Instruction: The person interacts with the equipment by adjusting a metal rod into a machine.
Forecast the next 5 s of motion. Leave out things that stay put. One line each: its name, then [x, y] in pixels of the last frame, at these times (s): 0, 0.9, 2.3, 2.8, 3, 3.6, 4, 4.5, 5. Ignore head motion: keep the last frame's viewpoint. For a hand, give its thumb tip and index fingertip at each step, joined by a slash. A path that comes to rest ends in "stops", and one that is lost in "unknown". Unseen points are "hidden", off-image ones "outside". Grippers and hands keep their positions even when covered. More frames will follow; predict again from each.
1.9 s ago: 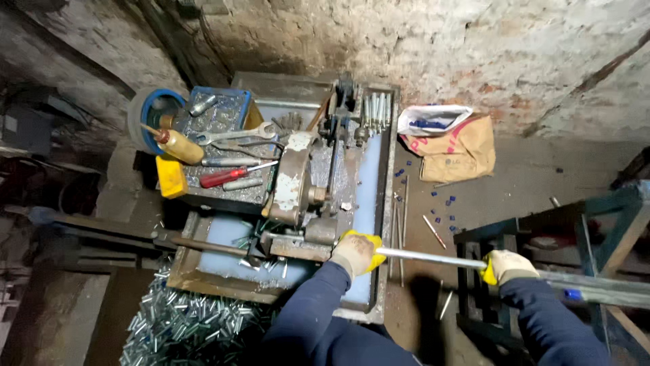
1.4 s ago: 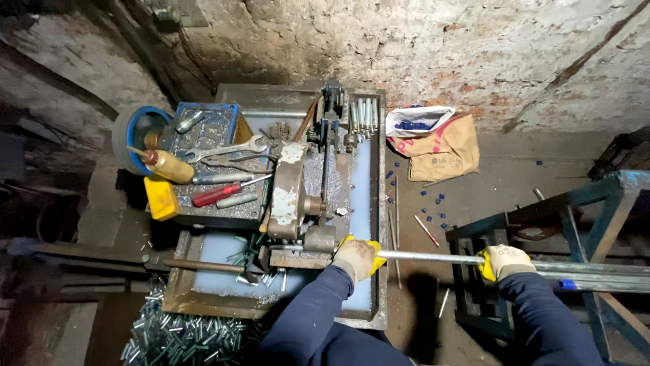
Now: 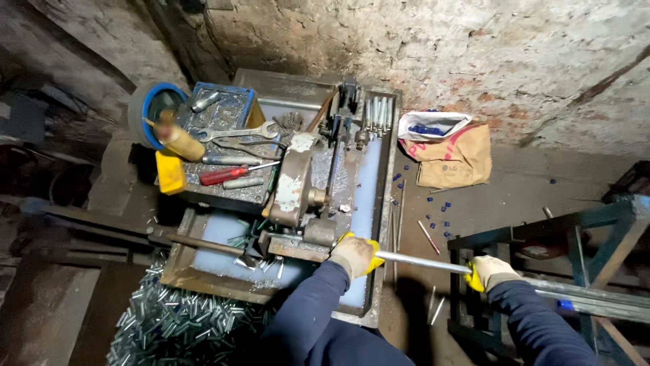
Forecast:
right hand: [468, 277]/[476, 272] [501, 282]/[503, 272] [481, 277]/[491, 262] [467, 273]/[479, 266] [471, 280]/[480, 276] [476, 269]/[482, 268] [473, 267]/[480, 259] [486, 280]/[492, 274] [485, 277]/[493, 272]

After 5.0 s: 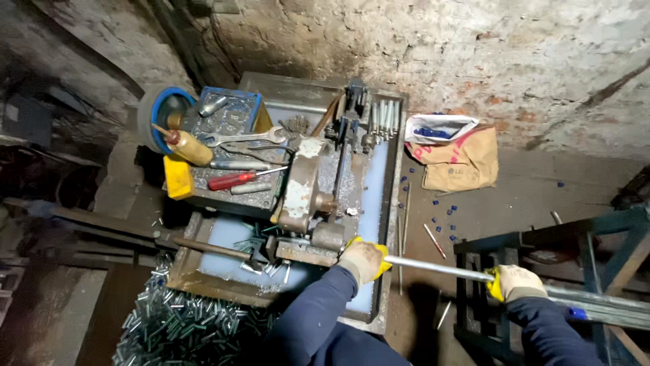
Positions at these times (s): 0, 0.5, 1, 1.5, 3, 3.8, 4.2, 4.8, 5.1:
long silver metal rod: [454, 271] [450, 263] [448, 260] [454, 272] [449, 269] [450, 265] [449, 259] [451, 270] [452, 264]
right hand: [489, 281]/[497, 275] [489, 280]/[497, 269] [474, 276]/[487, 261] [478, 283]/[487, 278] [486, 283]/[492, 276] [489, 278]/[497, 272] [484, 272]/[490, 260] [478, 283]/[485, 277] [480, 275]/[486, 270]

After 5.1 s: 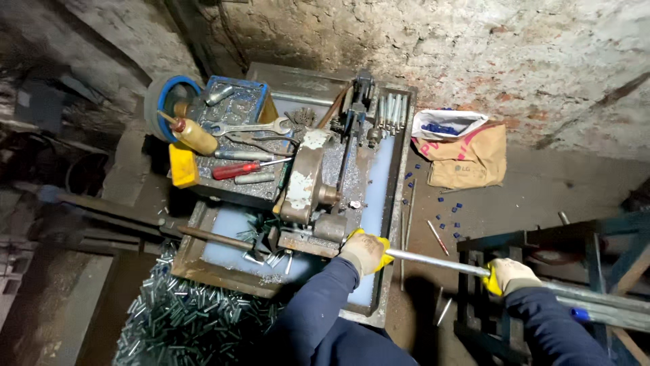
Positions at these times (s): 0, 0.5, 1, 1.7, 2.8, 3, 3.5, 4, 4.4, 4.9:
right hand: [484, 278]/[490, 274] [488, 279]/[492, 263] [511, 291]/[515, 283] [490, 278]/[500, 274] [473, 274]/[487, 279] [479, 288]/[490, 282] [483, 279]/[491, 268] [490, 277]/[495, 266] [509, 290]/[515, 285] [485, 284]/[496, 277]

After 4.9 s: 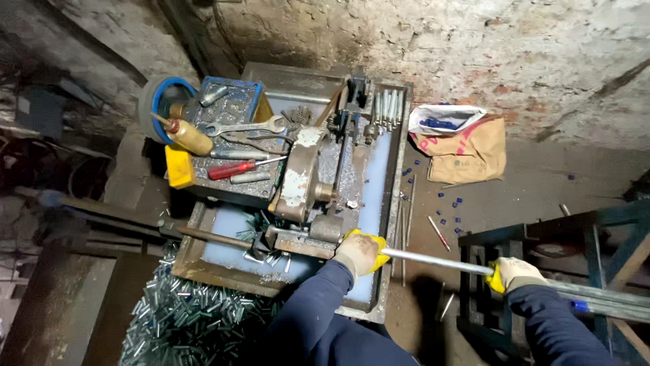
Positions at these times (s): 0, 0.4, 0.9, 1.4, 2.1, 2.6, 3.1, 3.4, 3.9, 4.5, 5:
left hand: [389, 258]/[380, 254] [389, 258]/[381, 251] [389, 252]/[381, 247] [385, 258]/[375, 253] [391, 253]/[381, 250] [396, 247]/[386, 241] [394, 262]/[382, 252] [392, 257]/[380, 251] [394, 256]/[383, 251] [391, 254]/[379, 249] [394, 259]/[383, 254]
right hand: [488, 281]/[499, 274] [495, 277]/[501, 276] [493, 272]/[501, 268] [472, 277]/[489, 269] [486, 273]/[491, 269] [492, 270]/[498, 261] [494, 286]/[502, 280] [492, 282]/[498, 274] [496, 278]/[504, 273] [477, 274]/[495, 265] [483, 280]/[494, 275]

